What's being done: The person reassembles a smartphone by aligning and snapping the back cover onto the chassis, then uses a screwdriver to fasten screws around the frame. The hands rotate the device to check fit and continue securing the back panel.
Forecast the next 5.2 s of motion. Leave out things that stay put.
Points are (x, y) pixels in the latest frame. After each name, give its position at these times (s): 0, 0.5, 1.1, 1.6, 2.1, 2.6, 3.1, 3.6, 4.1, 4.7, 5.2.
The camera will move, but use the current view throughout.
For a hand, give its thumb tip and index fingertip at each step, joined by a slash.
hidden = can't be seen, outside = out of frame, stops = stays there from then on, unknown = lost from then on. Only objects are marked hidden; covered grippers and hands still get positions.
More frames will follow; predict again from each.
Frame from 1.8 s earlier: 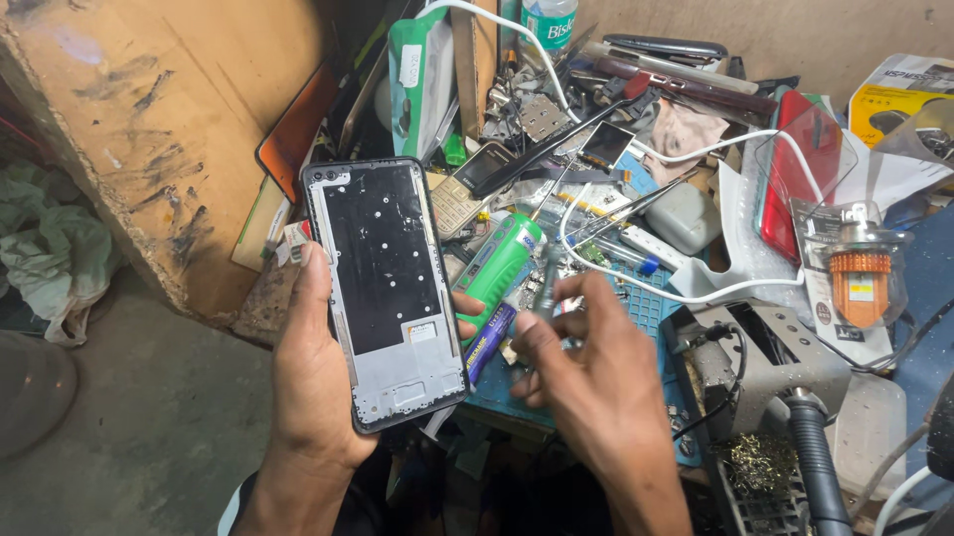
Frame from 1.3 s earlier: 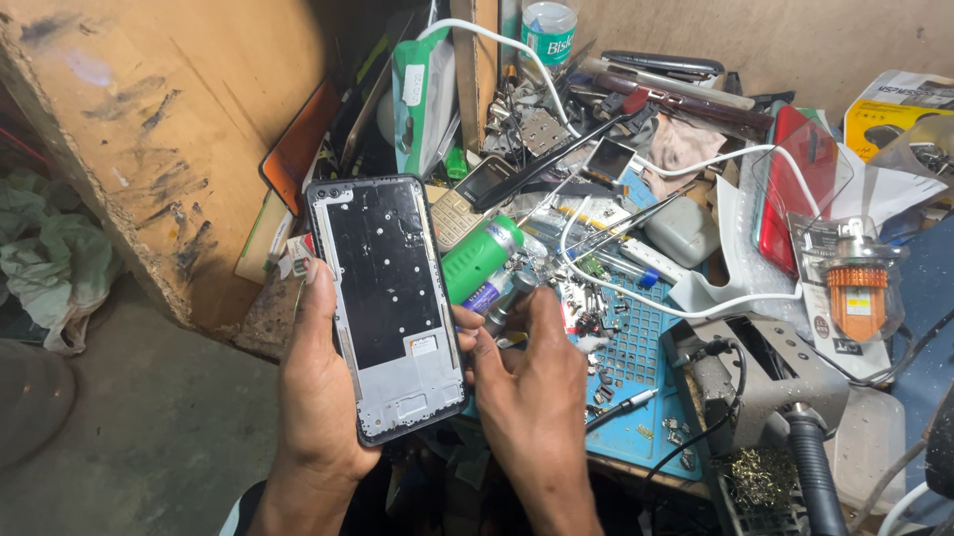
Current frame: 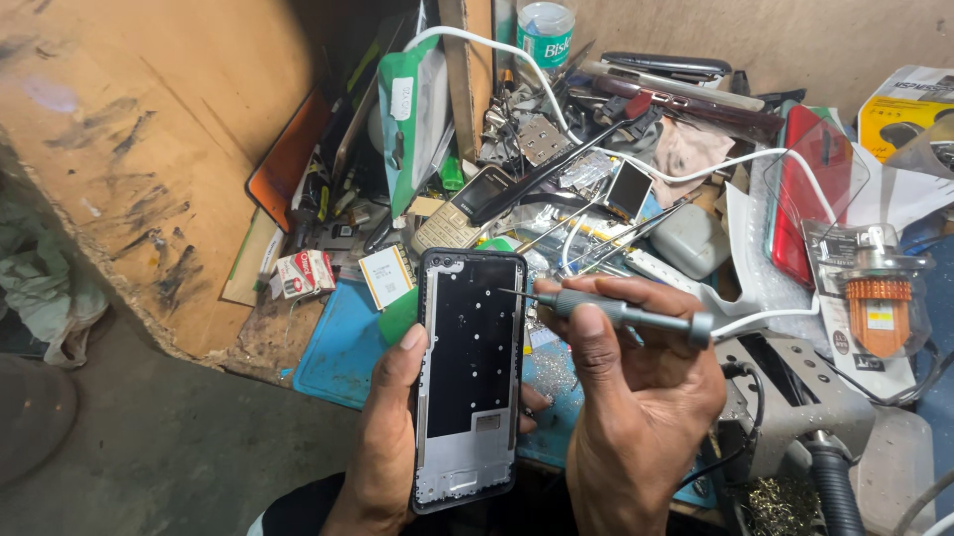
smartphone chassis: (470, 378) (477, 390) (479, 396) (480, 397) (482, 398) (476, 398) stops
gray precision screwdriver: (619, 313) (640, 299) (617, 308) (612, 313) (620, 304) (605, 307) (598, 324) (605, 336) (604, 333) (595, 337) (596, 335)
left hand: (404, 327)/(508, 334) (417, 337)/(504, 323) (421, 350)/(501, 323) (426, 350)/(505, 323) (429, 350)/(508, 331) (422, 350)/(504, 330) (421, 351)/(502, 324) (421, 353)/(499, 324) (424, 352)/(502, 326) (418, 349)/(500, 329) (418, 346)/(500, 328)
right hand: (587, 308)/(607, 288) (604, 303)/(650, 275) (574, 310)/(621, 288) (568, 311)/(608, 287) (584, 310)/(687, 273) (603, 307)/(643, 260) (573, 323)/(619, 288) (562, 317)/(611, 297) (570, 313)/(600, 300) (555, 313)/(578, 293) (569, 315)/(591, 303)

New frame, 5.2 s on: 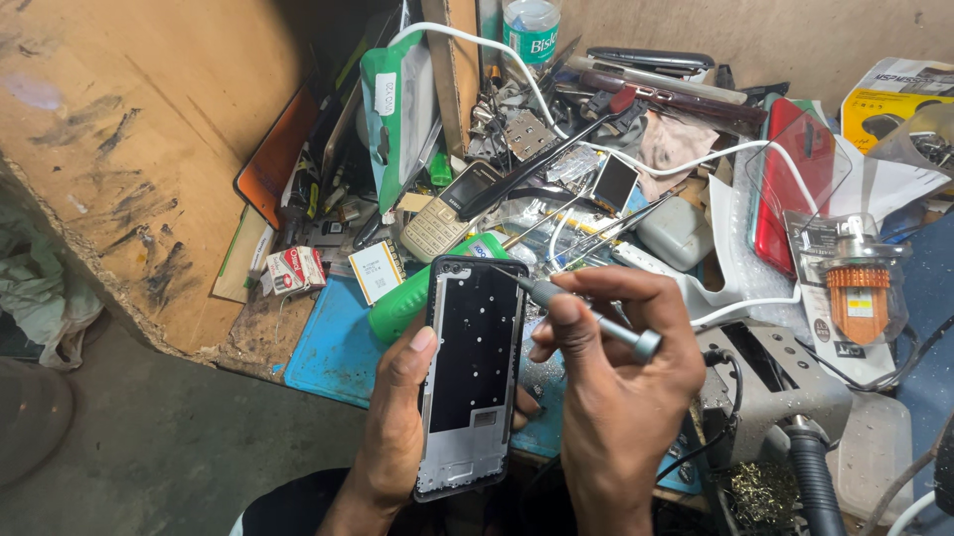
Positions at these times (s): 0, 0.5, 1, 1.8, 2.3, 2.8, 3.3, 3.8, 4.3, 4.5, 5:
gray precision screwdriver: (587, 317) (568, 320) (556, 320) (540, 327) (529, 331) (519, 348) (606, 307) stops
left hand: (416, 329)/(496, 314) (418, 329)/(496, 313) (416, 329)/(497, 312) (406, 328)/(497, 324) (406, 327)/(480, 313) (389, 326)/(464, 316) (381, 325)/(487, 327) (395, 328)/(491, 331) (396, 327)/(495, 333) (397, 327)/(495, 336) (403, 329)/(498, 338)
right hand: (561, 298)/(583, 288) (533, 318)/(559, 298) (520, 319)/(545, 300) (507, 329)/(534, 305) (502, 339)/(525, 315) (494, 350)/(514, 323) (572, 301)/(600, 285) (564, 302)/(604, 289) (569, 297)/(622, 277) (580, 298)/(636, 262) (579, 304)/(628, 271)

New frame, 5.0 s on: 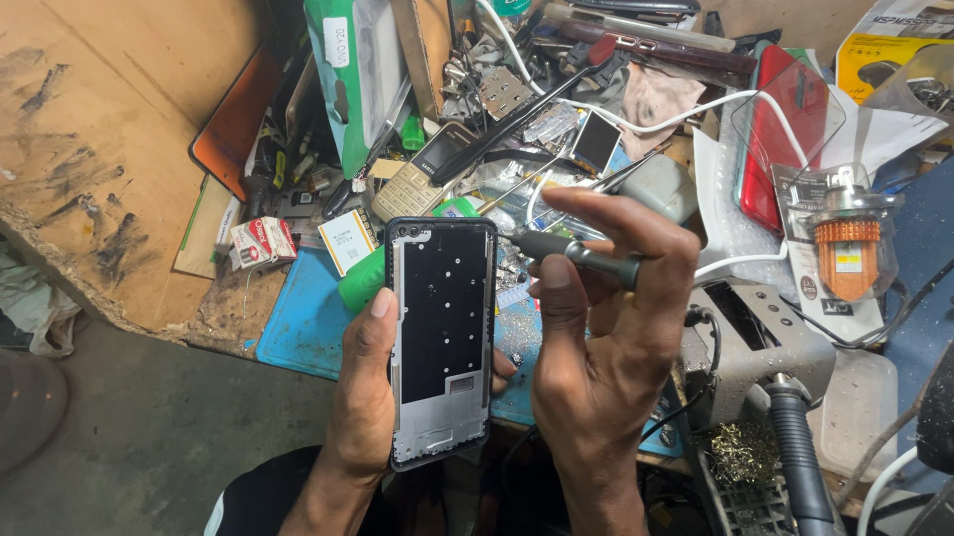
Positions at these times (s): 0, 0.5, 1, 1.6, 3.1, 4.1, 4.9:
gray precision screwdriver: (572, 253) (570, 266) (567, 266) (594, 263) (585, 267) (572, 252) (569, 247)
right hand: (547, 255)/(599, 216) (541, 255)/(580, 226) (525, 251)/(557, 229) (563, 248)/(615, 246) (548, 244)/(589, 219) (606, 257)/(605, 213) (642, 269)/(627, 216)

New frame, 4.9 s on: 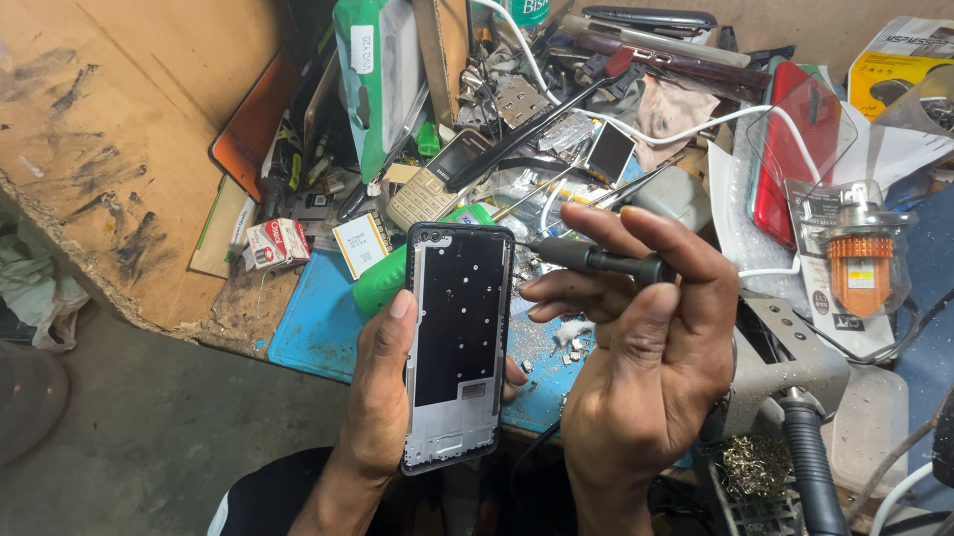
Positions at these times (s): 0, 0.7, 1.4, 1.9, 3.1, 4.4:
gray precision screwdriver: (590, 258) (602, 260) (605, 267) (592, 292) (598, 267) (583, 262)
right hand: (665, 283)/(648, 229) (676, 282)/(676, 232) (590, 251)/(634, 232) (545, 265)/(592, 243) (545, 268)/(582, 248) (548, 268)/(622, 237)

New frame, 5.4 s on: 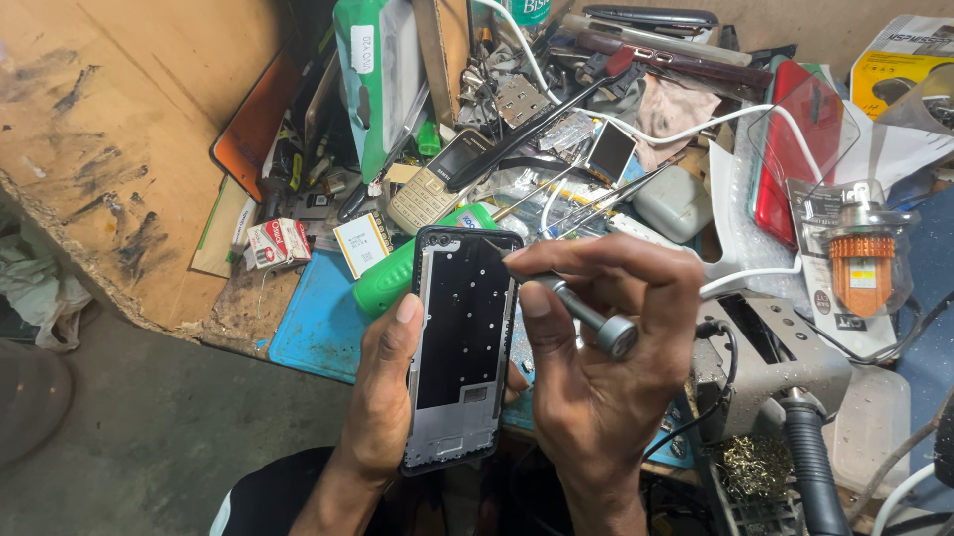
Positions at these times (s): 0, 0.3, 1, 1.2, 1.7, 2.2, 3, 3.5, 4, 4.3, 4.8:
gray precision screwdriver: (575, 305) (567, 284) (570, 284) (571, 284) (573, 282) (572, 281) (552, 279) (555, 279) (550, 275) (552, 286) (546, 279)
left hand: (400, 297)/(492, 302) (398, 299)/(493, 299) (397, 297)/(491, 301) (396, 296)/(491, 300) (392, 298)/(487, 299) (381, 293)/(485, 308) stops
right hand: (528, 274)/(602, 241) (533, 280)/(594, 243) (522, 263)/(587, 235) (524, 276)/(599, 235) (529, 270)/(592, 239) (538, 277)/(605, 240) (516, 283)/(574, 249) (516, 278)/(593, 226) (512, 279)/(579, 236) (509, 283)/(576, 239) (509, 283)/(575, 229)

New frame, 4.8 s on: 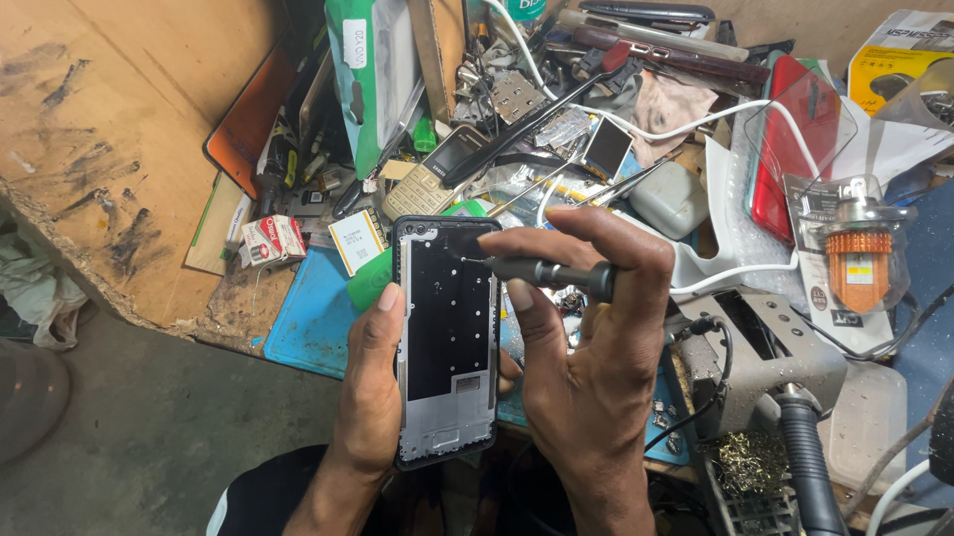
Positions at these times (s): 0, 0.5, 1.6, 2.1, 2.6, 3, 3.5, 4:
gray precision screwdriver: (543, 274) (554, 275) (610, 270) (600, 259) (590, 266) (586, 269) (584, 261) (578, 272)
right hand: (505, 279)/(571, 223) (514, 273)/(577, 222) (574, 254)/(652, 215) (575, 257)/(637, 218) (559, 257)/(632, 219) (552, 257)/(624, 218) (544, 262)/(608, 226) (541, 261)/(607, 226)

